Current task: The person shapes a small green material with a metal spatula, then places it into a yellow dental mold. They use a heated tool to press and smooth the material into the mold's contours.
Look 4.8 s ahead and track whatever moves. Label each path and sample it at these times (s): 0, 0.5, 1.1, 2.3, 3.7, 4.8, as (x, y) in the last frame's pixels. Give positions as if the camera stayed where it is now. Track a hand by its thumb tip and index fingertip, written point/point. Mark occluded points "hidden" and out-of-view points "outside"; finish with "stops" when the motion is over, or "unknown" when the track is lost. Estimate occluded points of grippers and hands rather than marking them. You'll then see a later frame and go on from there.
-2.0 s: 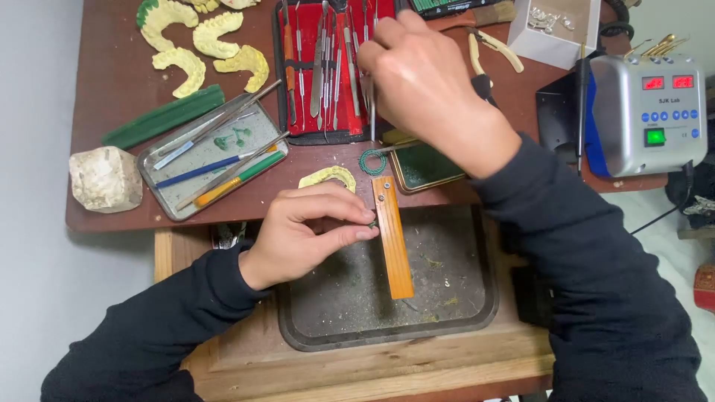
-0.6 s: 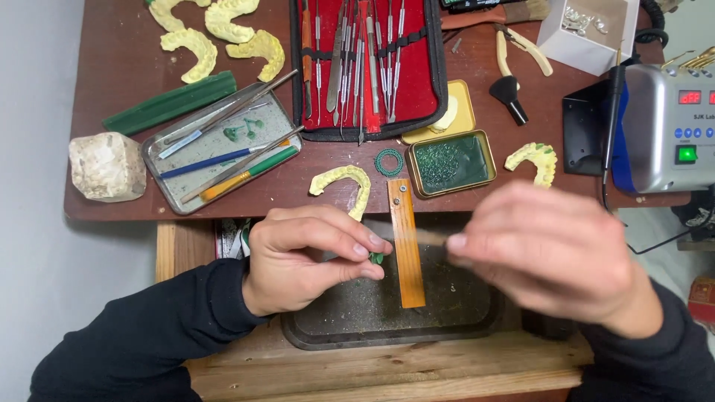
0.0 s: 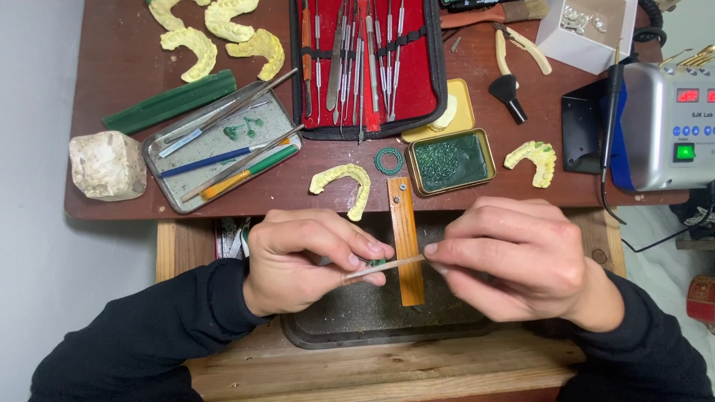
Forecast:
small green wax piece: (377, 262) (377, 264) (378, 266) (376, 267) (380, 273) (385, 275)
thin flat metal file: (397, 262) (390, 260) (400, 266) (390, 259) (398, 261) (413, 263)
left hand: (381, 287)/(357, 269) (384, 284)/(343, 270) (384, 280)/(335, 276) (374, 286)/(326, 279) (374, 292)/(333, 275) (380, 295)/(348, 271)
right hand: (432, 262)/(429, 249) (428, 265)/(426, 249) (439, 273)/(436, 254) (428, 266)/(426, 248) (432, 267)/(437, 250) (446, 265)/(451, 251)

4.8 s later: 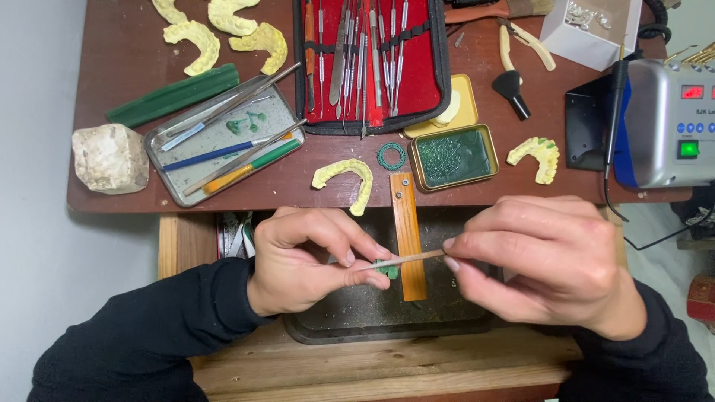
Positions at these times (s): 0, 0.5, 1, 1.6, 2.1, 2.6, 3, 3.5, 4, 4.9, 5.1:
thin flat metal file: (416, 257) (438, 239) (435, 240) (427, 246) (423, 242) (430, 246) (412, 249) (413, 250) (430, 241) (428, 255) (418, 253)
left hand: (382, 289)/(351, 265) (375, 276)/(371, 252) (375, 274)/(373, 247) (379, 278)/(382, 252) (377, 279)/(379, 250) (376, 277)/(373, 256) (378, 281)/(375, 257) (378, 284)/(374, 255) (377, 284)/(376, 252) (379, 276)/(378, 260) (375, 271)/(378, 257)
right hand: (449, 260)/(454, 246) (473, 230)/(482, 229) (468, 232)/(476, 228) (454, 238)/(461, 233) (454, 236)/(464, 229) (462, 237)/(468, 233) (442, 251)/(448, 237) (440, 252)/(447, 238) (463, 229)/(472, 228) (457, 246)/(464, 241) (449, 250)/(456, 239)

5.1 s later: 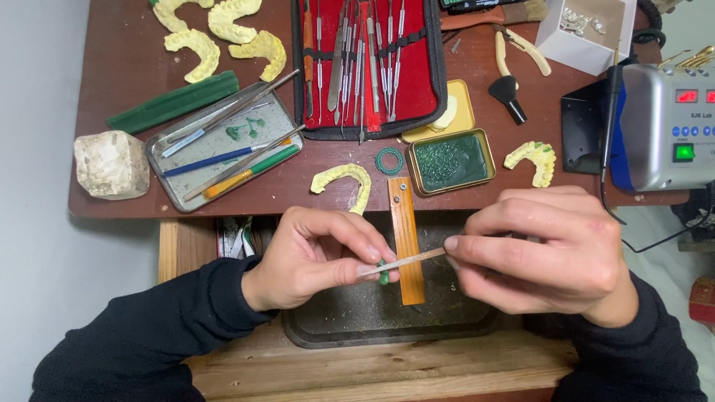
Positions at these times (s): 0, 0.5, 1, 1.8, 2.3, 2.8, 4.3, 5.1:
thin flat metal file: (414, 258) (410, 261) (433, 254) (415, 254) (418, 262) (437, 241) (401, 263) (428, 256)
left hand: (373, 275)/(375, 261) (371, 275)/(373, 264) (374, 273)/(373, 264) (375, 279)/(373, 268) (376, 278)/(376, 267) (377, 286)/(372, 266) (387, 284)/(362, 248) (392, 289)/(370, 263)
right hand: (445, 255)/(452, 244) (443, 262)/(447, 245) (462, 248)/(466, 241) (443, 250)/(450, 240) (447, 251)/(453, 246) (465, 231)/(478, 228) (432, 261)/(437, 250) (460, 246)/(466, 241)

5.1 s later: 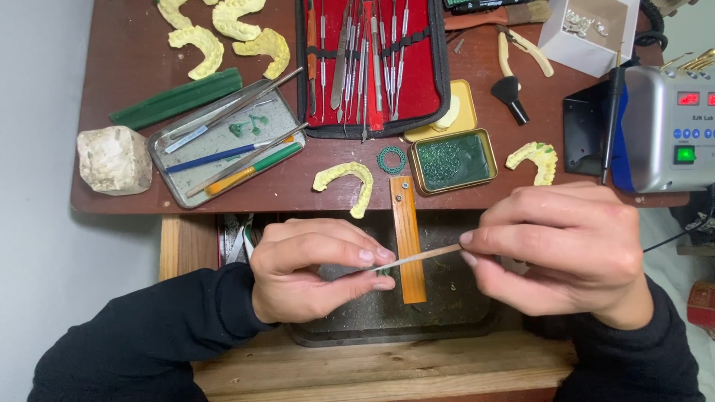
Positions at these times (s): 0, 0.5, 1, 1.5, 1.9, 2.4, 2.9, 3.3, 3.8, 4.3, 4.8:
thin flat metal file: (430, 254) (408, 261) (404, 259) (427, 262) (407, 262) (419, 260) (424, 265) (404, 267) (418, 260) (434, 251) (421, 262)
left hand: (394, 286)/(372, 259) (394, 287)/(372, 256) (393, 280)/(363, 228) (388, 278)/(357, 225) stops
right hand: (462, 243)/(469, 239) (437, 263)/(442, 249) (435, 263)/(438, 249) (456, 254)/(463, 250) (436, 260)/(441, 249) (449, 255)/(456, 248) (451, 259)/(458, 254) (433, 268)/(437, 254) (447, 255)/(454, 248) (468, 240)/(476, 239) (450, 259)/(457, 251)

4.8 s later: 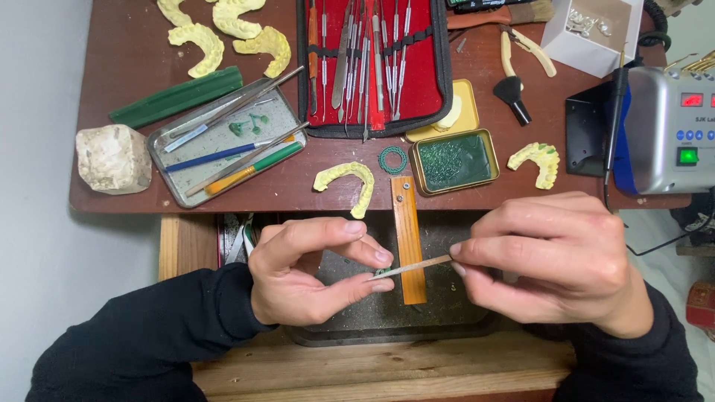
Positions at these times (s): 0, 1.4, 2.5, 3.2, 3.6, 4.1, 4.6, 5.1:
small green wax piece: (382, 271) (384, 264) (375, 239) (377, 257) (375, 262) (377, 264) (376, 263) (373, 259)
thin flat metal file: (422, 264) (430, 250) (435, 233) (427, 252) (421, 256) (403, 260) (405, 258) (427, 248)
left hand: (388, 284)/(359, 227) (389, 278)/(360, 226) (371, 253)/(367, 227) (384, 281)/(373, 253) (386, 283)/(365, 266) (388, 284)/(369, 266) (391, 282)/(372, 264) (384, 277)/(363, 268)
right hand: (452, 261)/(459, 253) (467, 242)/(474, 238) (469, 226)/(474, 225) (458, 241)/(466, 239) (450, 248)/(461, 241) (430, 256)/(438, 243) (431, 253)/(440, 244) (454, 238)/(468, 234)

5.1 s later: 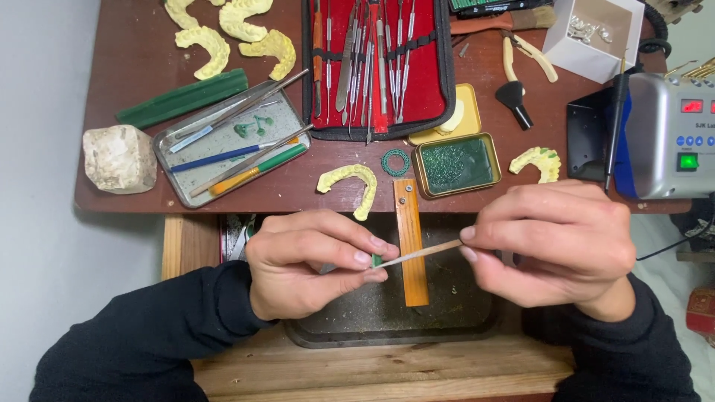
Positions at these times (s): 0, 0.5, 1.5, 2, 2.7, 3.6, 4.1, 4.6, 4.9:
small green wax piece: (377, 260) (375, 265) (383, 269) (384, 270) (381, 277) (383, 273) (383, 275) (383, 276) (380, 254)
thin flat metal file: (430, 250) (408, 259) (423, 263) (424, 263) (443, 259) (417, 266) (420, 271) (407, 264) (449, 233)
left hand: (387, 278)/(367, 269) (386, 286)/(362, 273) (393, 280)/(368, 273) (393, 282)/(368, 274) (392, 284)/(369, 279) (392, 286)/(360, 266) (391, 287)/(367, 268) (393, 284)/(367, 268) (378, 271)/(369, 254)
right hand: (457, 240)/(470, 237) (436, 254)/(444, 244) (455, 258)/(462, 251) (456, 259)/(463, 251) (472, 248)/(482, 245) (444, 262)/(453, 252) (446, 268)/(452, 257) (438, 262)/(443, 251) (483, 224)/(496, 220)

